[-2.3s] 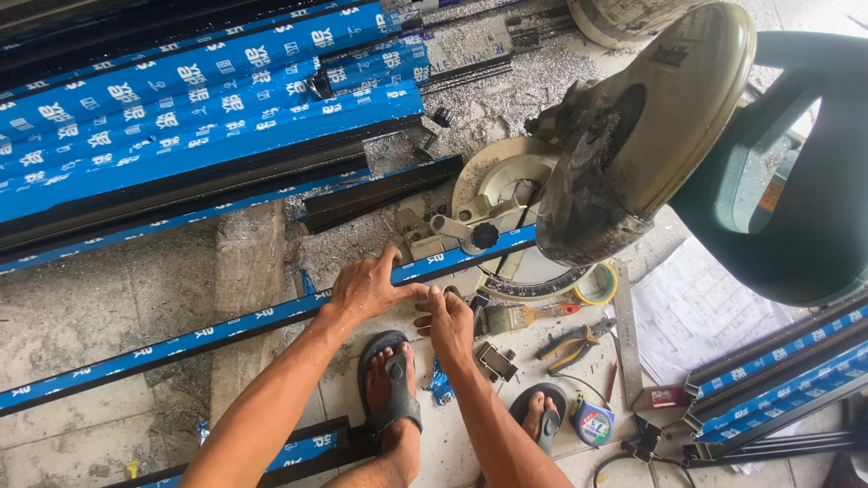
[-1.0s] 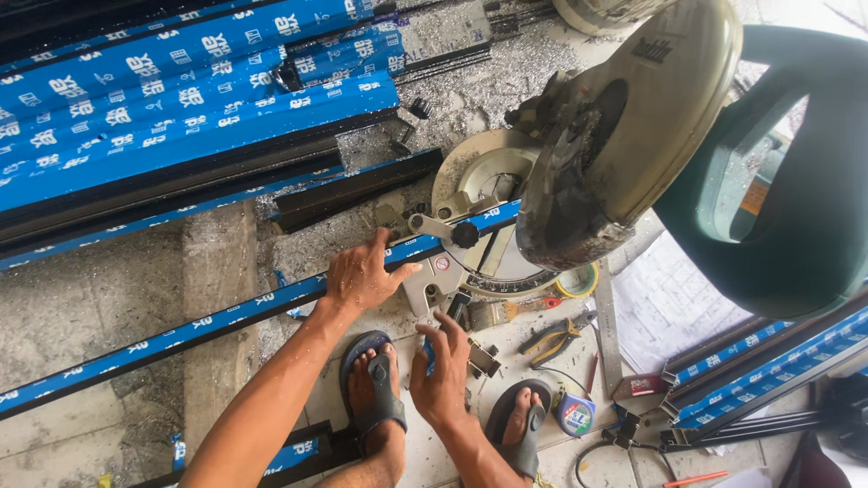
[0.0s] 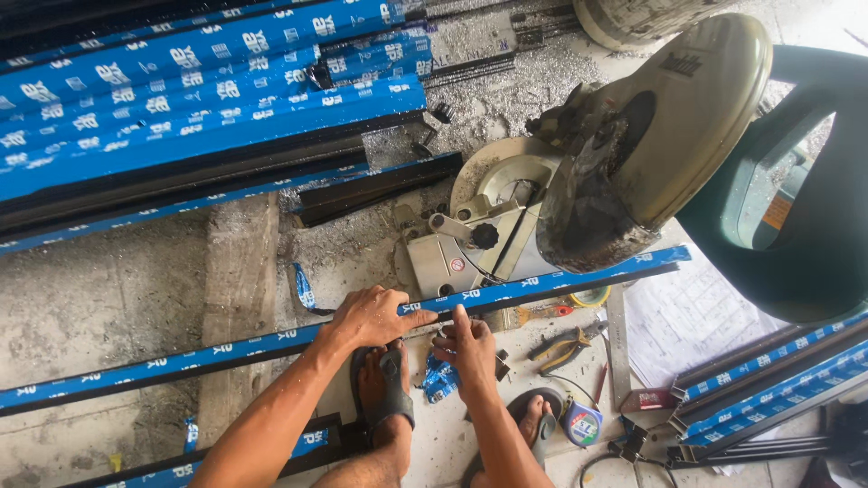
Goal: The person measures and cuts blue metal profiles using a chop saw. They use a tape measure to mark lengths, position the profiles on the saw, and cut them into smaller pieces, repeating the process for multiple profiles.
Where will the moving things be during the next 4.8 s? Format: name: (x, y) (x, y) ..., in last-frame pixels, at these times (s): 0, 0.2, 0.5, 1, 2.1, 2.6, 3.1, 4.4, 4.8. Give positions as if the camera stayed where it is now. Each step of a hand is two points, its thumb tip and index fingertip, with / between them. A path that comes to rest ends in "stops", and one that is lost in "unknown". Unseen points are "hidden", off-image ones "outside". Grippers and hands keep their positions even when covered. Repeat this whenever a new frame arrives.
long blue and black metal profile: (332, 333) (330, 336) (337, 332) (338, 323) (335, 331) (288, 317) (291, 294) (282, 302) (271, 306)
chop saw with green handle: (658, 156) (658, 156) (658, 156) (658, 156) (658, 156) (658, 156) (658, 156) (592, 216) (578, 215)
left hand: (438, 317)/(405, 325) (439, 322)/(401, 325) (437, 322)/(402, 318) (413, 329)/(412, 301) (410, 351)/(409, 335) (434, 307)/(404, 285) (438, 281)/(406, 233) (447, 277)/(420, 225) (447, 277)/(420, 238)
right hand: (460, 312)/(455, 330) (458, 310)/(452, 327) (457, 315)/(453, 329) (415, 307)/(409, 326) (436, 314)/(441, 305) (435, 315)/(432, 315) (442, 344)/(435, 340) (592, 328)/(707, 306) (582, 331)/(683, 320)

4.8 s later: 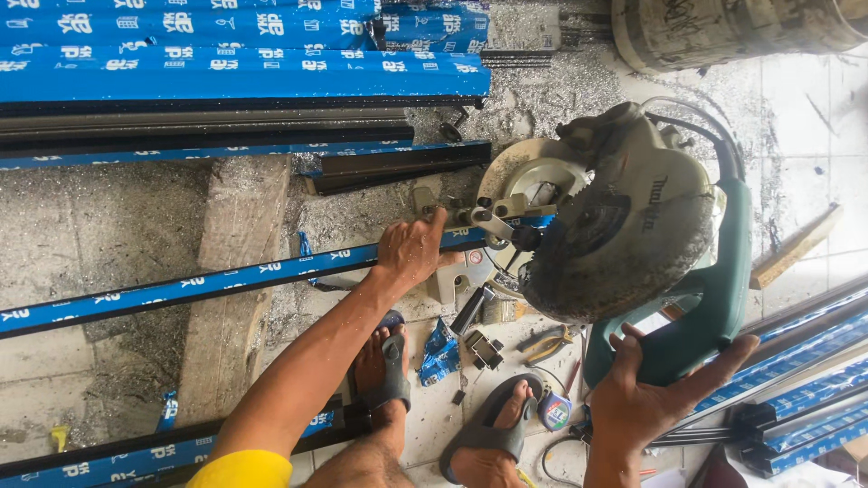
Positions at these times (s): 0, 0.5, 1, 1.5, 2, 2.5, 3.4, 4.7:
long blue and black metal profile: (271, 272) (262, 274) (261, 275) (260, 274) (260, 274) (260, 272) (290, 271) (271, 278)
chop saw with green handle: (627, 230) (629, 234) (624, 230) (624, 231) (622, 230) (628, 232) (737, 208) (737, 208)
right hand: (626, 341)/(748, 349) (628, 346)/(746, 348) (624, 341)/(740, 348) (623, 342)/(744, 349) (625, 342)/(741, 349) (628, 346)/(746, 351) (615, 333)/(611, 328) (512, 242)/(536, 243)

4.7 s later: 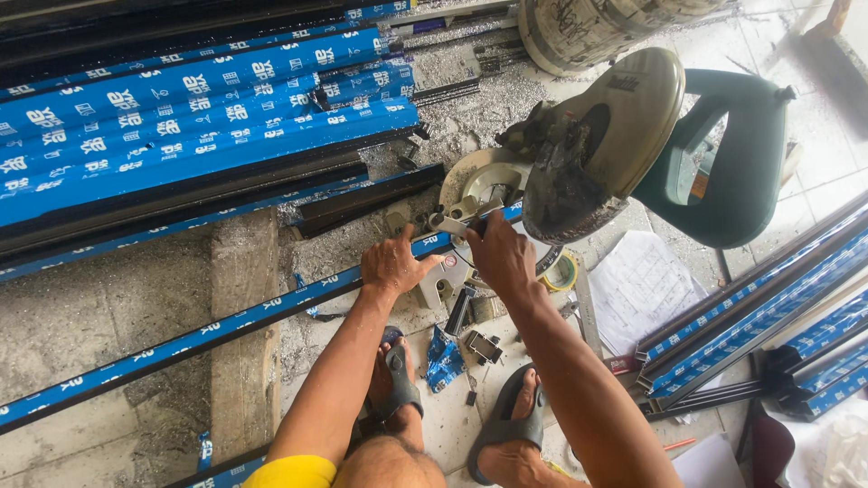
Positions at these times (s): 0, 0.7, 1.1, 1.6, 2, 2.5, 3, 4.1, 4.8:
chop saw with green handle: (610, 156) (610, 156) (610, 156) (600, 154) (594, 179) (562, 202) (552, 203) (546, 203) (544, 202)
right hand: (466, 238)/(488, 235) (471, 247)/(479, 231) (474, 253)/(487, 221) (712, 154)/(807, 74) (663, 217)/(746, 138) (585, 293)/(660, 248) (572, 296)/(641, 254) (565, 302)/(632, 261) (562, 300)/(631, 261)

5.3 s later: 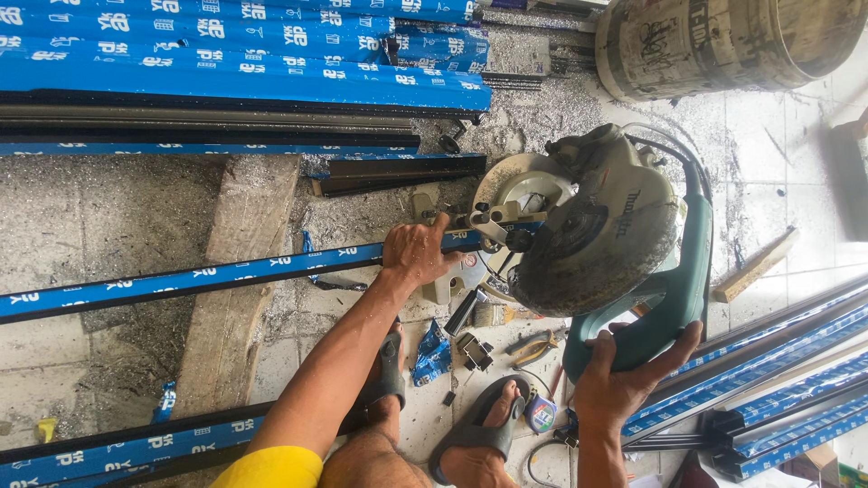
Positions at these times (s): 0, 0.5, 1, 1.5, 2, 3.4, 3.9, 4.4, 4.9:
long blue and black metal profile: (271, 268) (260, 270) (261, 268) (268, 268) (265, 271) (246, 273) (259, 272) (317, 267) (296, 269)
chop saw with green handle: (604, 233) (598, 232) (595, 233) (595, 235) (590, 235) (577, 228) (644, 235) (683, 212) (683, 212)
left hand: (464, 262)/(445, 232) (467, 262)/(443, 233) (466, 260)/(442, 229) (470, 261)/(440, 221) (463, 261)/(442, 221) (462, 259)/(440, 215) (467, 266)/(438, 231) (461, 264)/(430, 227) (465, 262)/(431, 219)
right hand: (606, 343)/(698, 329) (602, 345)/(688, 334) (595, 345)/(676, 338) (574, 344)/(645, 339) (566, 341)/(634, 339) (545, 338)/(604, 340) (689, 325)/(825, 290) (838, 315)/(819, 285) (586, 251)/(581, 234)

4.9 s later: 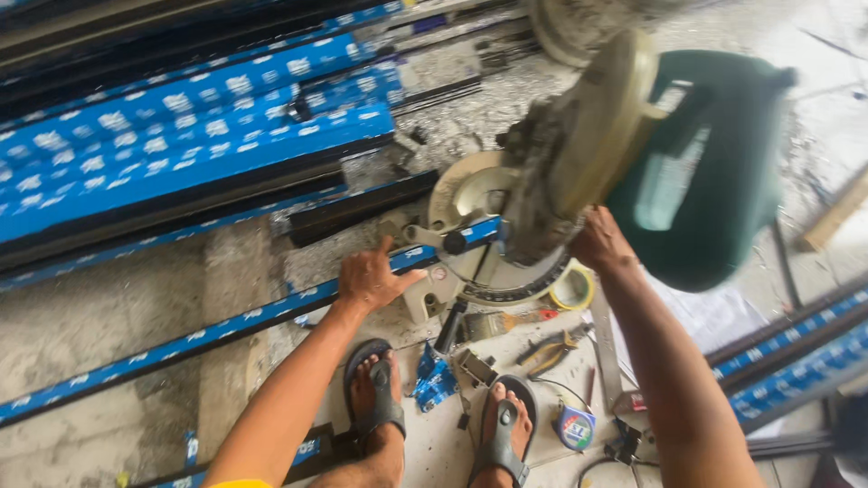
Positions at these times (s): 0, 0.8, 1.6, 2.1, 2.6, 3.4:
long blue and black metal profile: (258, 319) (204, 341) (251, 322) (252, 321) (270, 318) (265, 365)
short blue and black profile piece: hidden (444, 303) (379, 228) stops
left hand: (424, 279)/(389, 246) (429, 279)/(401, 264) (408, 279)/(402, 280) (423, 280)/(397, 262) (423, 272)/(389, 259) (404, 339)/(398, 313)
right hand: (568, 238)/(557, 221) (436, 331)/(401, 292) (377, 241)/(373, 221) (445, 254)/(450, 247) (442, 298)/(436, 295) (561, 442)/(585, 409)

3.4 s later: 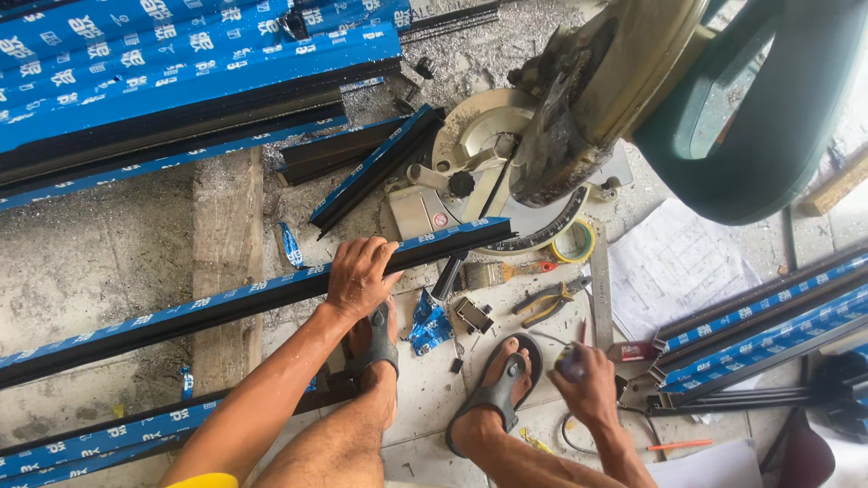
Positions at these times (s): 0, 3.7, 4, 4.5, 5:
long blue and black metal profile: (258, 298) (116, 334) (179, 310) (253, 284) (257, 282)
tape measure with yellow blade: (572, 365) hidden (492, 261) (574, 215) (573, 235)
left hand: (401, 279)/(396, 252) (173, 367)/(94, 335) (248, 316)/(261, 285) (243, 315)/(246, 282) (239, 316)/(244, 282)
right hand: (549, 381)/(574, 352) (436, 262)/(449, 261) (462, 276)/(480, 283) (537, 218)/(543, 216) (554, 221)/(554, 216)

